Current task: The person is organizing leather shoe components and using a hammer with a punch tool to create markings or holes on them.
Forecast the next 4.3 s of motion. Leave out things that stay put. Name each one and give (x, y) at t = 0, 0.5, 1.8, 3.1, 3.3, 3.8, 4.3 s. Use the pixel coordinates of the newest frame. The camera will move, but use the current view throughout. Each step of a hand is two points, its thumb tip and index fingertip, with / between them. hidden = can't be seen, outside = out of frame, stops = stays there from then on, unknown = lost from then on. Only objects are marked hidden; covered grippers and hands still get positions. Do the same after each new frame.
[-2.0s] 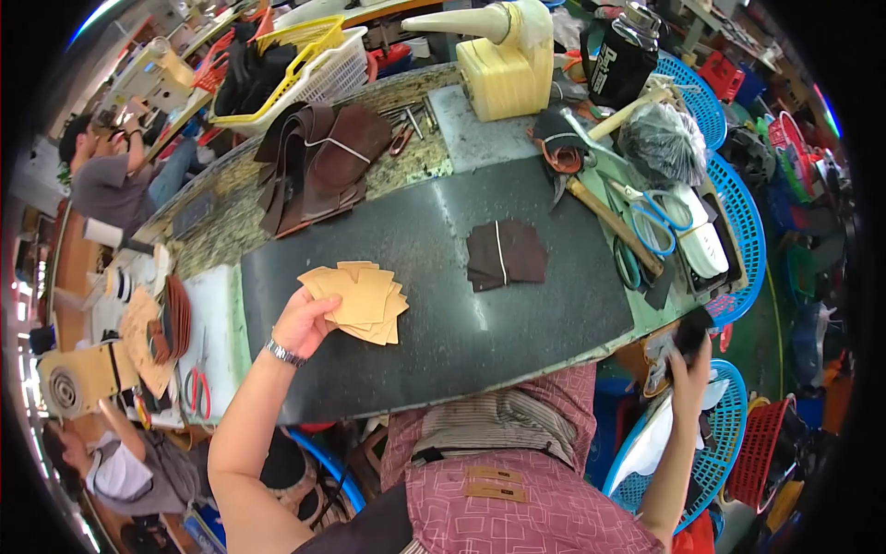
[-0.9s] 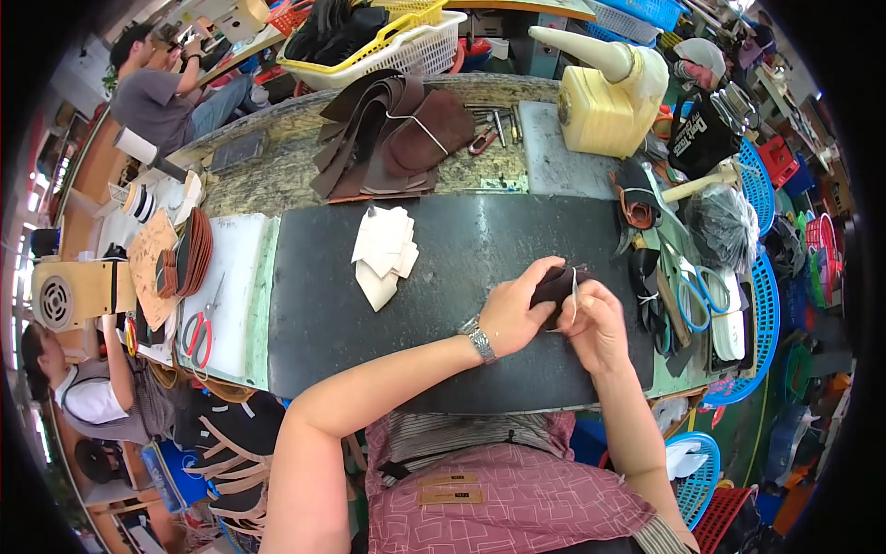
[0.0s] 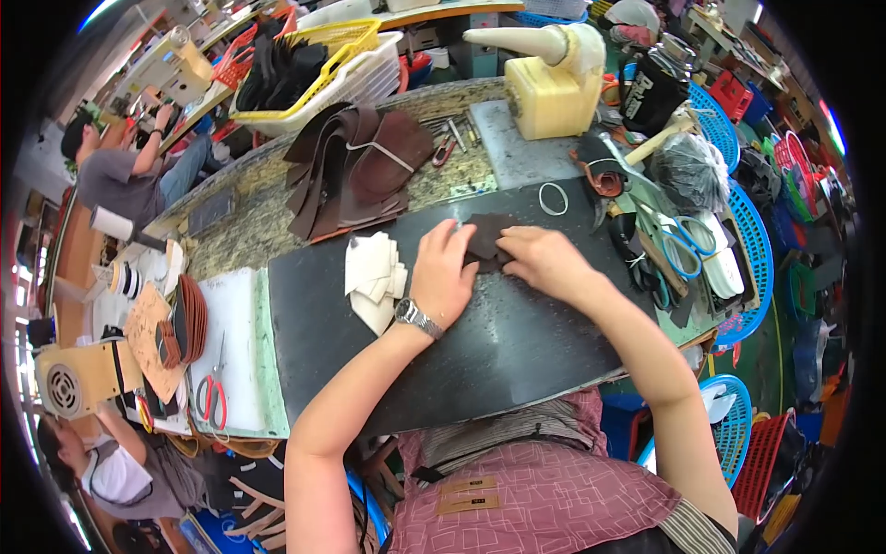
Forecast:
notched brown leather piece: (489, 240) (482, 337) (485, 330) stops
notched white adhesive patch: hidden hidden (484, 348) (517, 364) (503, 367) (468, 427) (506, 343)
left hand: (473, 265)/(470, 225) (353, 272)/(345, 249) (464, 365)/(467, 343) (492, 386)/(503, 373) (485, 372)/(494, 367) (427, 415)/(434, 410) (469, 354)/(458, 300)
right hand: (510, 268)/(505, 243) (513, 362)/(500, 341) (473, 355)/(470, 360) (510, 382)/(508, 381) (496, 385)/(493, 383) (573, 428)/(581, 418) (532, 335)/(533, 290)

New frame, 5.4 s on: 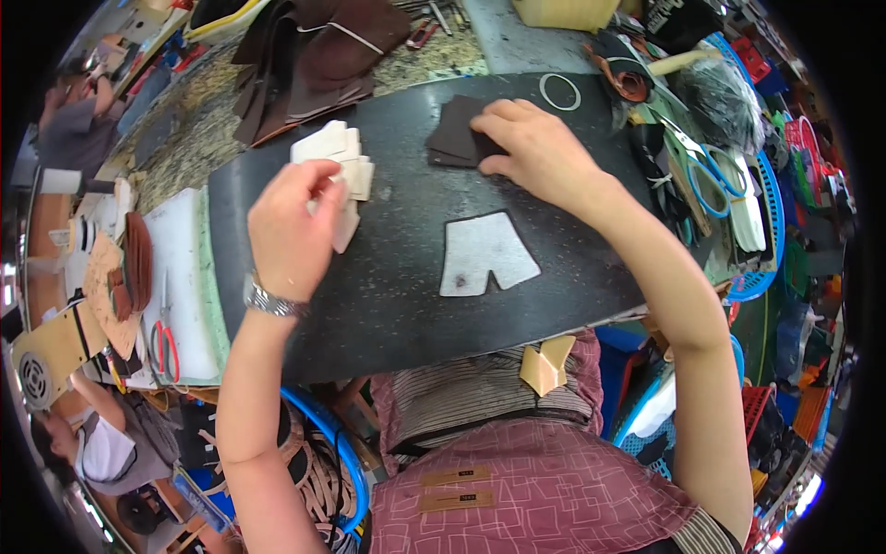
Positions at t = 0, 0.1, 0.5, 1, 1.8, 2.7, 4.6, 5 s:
stack of cream adhesive patches: (339, 163) (339, 163) (369, 167) (376, 180) (365, 165) (379, 159) stops
notched brown leather piece: (458, 132) (458, 132) (470, 128) (474, 248) (482, 267) (482, 267) hidden hidden
notched white adhesive patch: hidden hidden hidden hidden (365, 168) (271, 185) (487, 265) (484, 262)
left hand: (335, 184)/(333, 169) (291, 184)/(299, 157) (357, 198)/(341, 185) (339, 223)/(348, 189) (335, 201)/(337, 197) (234, 232)/(233, 226) (463, 263)/(452, 207) (366, 199)/(353, 193)
right hand: (492, 160)/(482, 124) (501, 159)/(493, 130) (506, 142)/(505, 140) (525, 276)/(517, 258) (395, 190)/(395, 183) (317, 200)/(319, 186) (511, 261)/(521, 221) (487, 161)/(488, 133)

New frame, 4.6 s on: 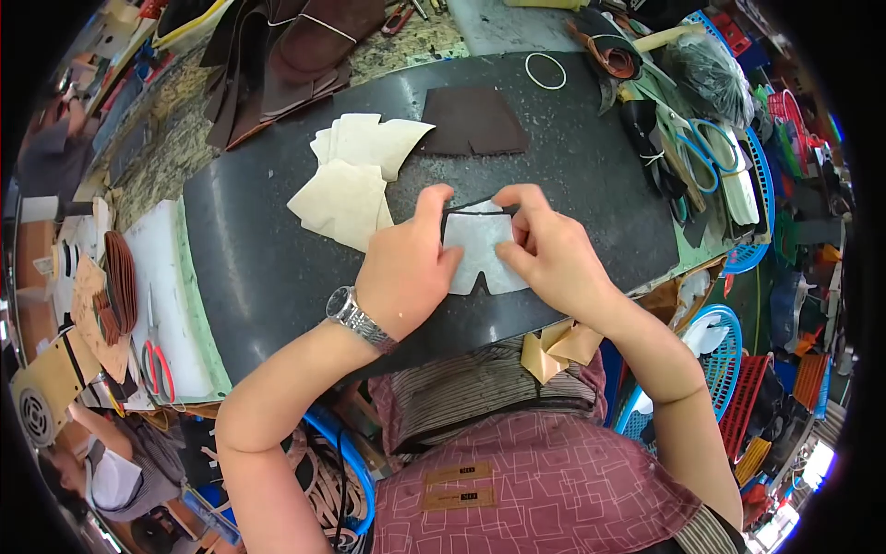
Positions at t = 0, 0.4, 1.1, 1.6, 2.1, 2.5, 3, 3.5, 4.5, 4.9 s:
notched brown leather piece: (472, 122) (472, 122) (429, 265) (490, 257) (490, 257) (490, 257) (490, 257) (490, 257) hidden hidden
notched white adhesive patch: (342, 202) (356, 198) (340, 211) (316, 215) (326, 201) (412, 195) (494, 398) (483, 213) (484, 247) (483, 247)
left hand: (456, 250)/(440, 193) (350, 190)/(336, 186) (330, 196)/(318, 195) (266, 243)/(258, 229) (356, 246)/(350, 235) (383, 224)/(390, 221) (447, 409)/(471, 384) (472, 362)/(478, 277) (455, 250)/(436, 185) (358, 206)/(330, 177)
right hand: (505, 244)/(513, 203) (473, 143)/(473, 114) (444, 273)/(450, 253) (315, 239)/(310, 226) (380, 233)/(367, 214) (431, 229)/(435, 224) (585, 339)/(564, 279) (534, 196)/(533, 166) (511, 244)/(513, 191) (466, 150)/(463, 120)

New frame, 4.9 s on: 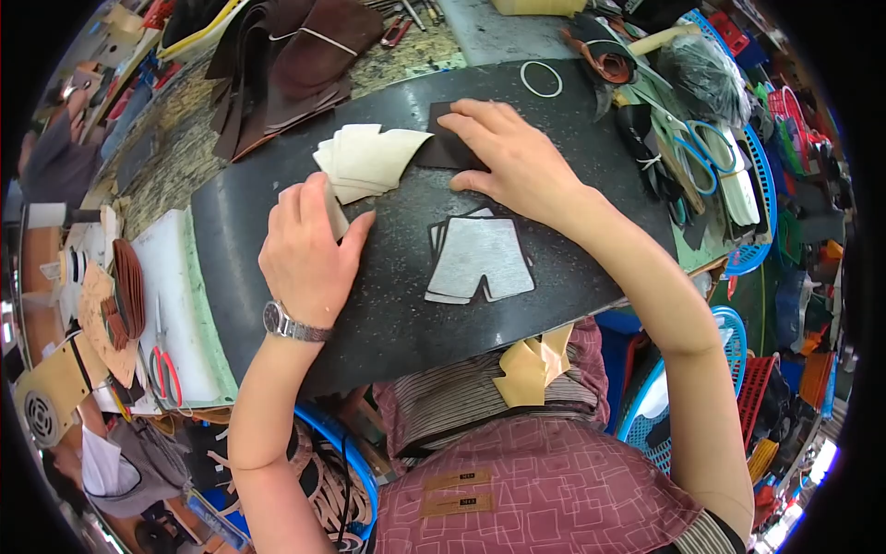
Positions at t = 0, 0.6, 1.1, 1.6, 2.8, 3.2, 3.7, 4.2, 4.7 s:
notched brown leather piece: (446, 137) (455, 259) (457, 312) (457, 312) hidden hidden hidden hidden hidden
notched brown leather piece: hidden (469, 137) (469, 137) (469, 137) (469, 137) (469, 137) (467, 138) (460, 266) (460, 266)
notched white adhesive patch: (334, 215) (278, 205) (407, 223) (427, 214) (473, 264) (479, 266) (479, 266) hidden hidden
left hand: (358, 220)/(330, 192) (313, 226)/(304, 232) (360, 255)/(362, 237) (415, 254)/(411, 240) (446, 279)/(411, 223) (428, 254)/(418, 219) (381, 168)/(385, 169) (364, 141)/(360, 137) (291, 168)/(287, 159)
right hand: (461, 163)/(457, 133) (489, 283)/(477, 265) (403, 266)/(393, 250) (442, 251)/(434, 237) (487, 252)/(499, 239) (488, 216)/(505, 181) (490, 133)/(488, 124) (394, 219)/(402, 202) (407, 172)/(419, 127)

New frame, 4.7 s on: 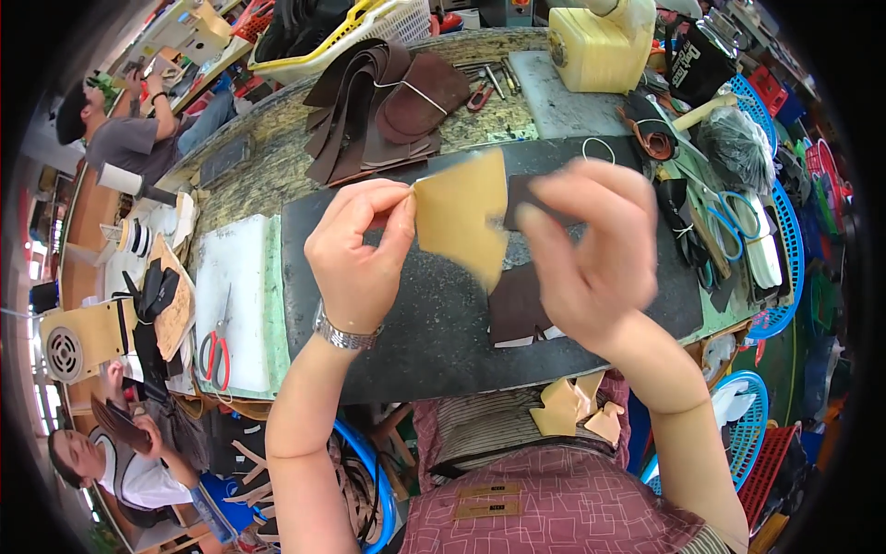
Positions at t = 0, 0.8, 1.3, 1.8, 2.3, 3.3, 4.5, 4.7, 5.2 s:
notched white adhesive patch: (464, 216) (555, 274) (498, 331) (588, 329) (554, 287) (373, 469) (574, 300) (534, 302) (527, 300)
tied bundle of black leather pieces: hidden hidden hidden (722, 427) (726, 441) (242, 314) (211, 304) stops
left hand: (412, 201)/(410, 193) (516, 293)/(517, 288) (494, 299)/(519, 289) (604, 315)/(615, 307) (583, 270)/(575, 244) (359, 476)/(362, 460) (492, 334)/(472, 243) (514, 312)/(474, 249) (508, 303)/(481, 248)
right hand: (513, 222)/(530, 195) (541, 309)/(539, 308) (620, 409)/(629, 408) (728, 425)/(716, 429) (722, 458)/(721, 458) (253, 280)/(262, 277) (600, 283)/(607, 254) (550, 293)/(548, 262) (542, 288)/(534, 248)

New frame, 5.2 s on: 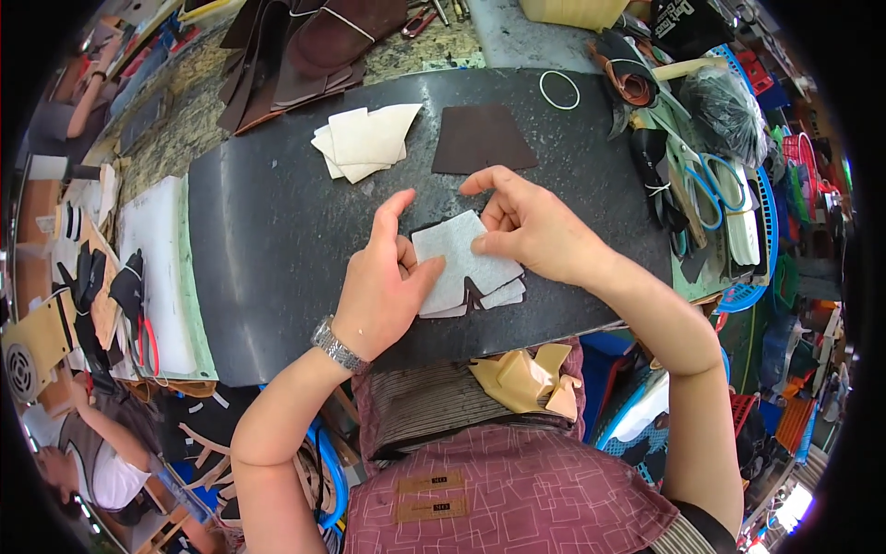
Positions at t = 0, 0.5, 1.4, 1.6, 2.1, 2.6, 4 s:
notched brown leather piece: (482, 138) (482, 138) (444, 268) (449, 293) (449, 293) (449, 293) hidden
notched white adhesive patch: (462, 259) (480, 265) hidden hidden hidden hidden hidden
notched white adhesive patch: hidden hidden hidden (363, 145) (407, 180) (454, 221) (446, 261)
left hand: (438, 264)/(405, 197) (492, 342)/(483, 264) (359, 158)/(368, 155) (354, 128)/(357, 122) (382, 241)/(375, 218) (407, 260)/(410, 252) (424, 292)/(414, 285)
right hand: (481, 246)/(472, 196) (503, 252)/(513, 212) (482, 312)/(483, 297) (382, 207)/(392, 185) (392, 210)/(403, 237) (445, 260)/(434, 256) (460, 273)/(465, 279)

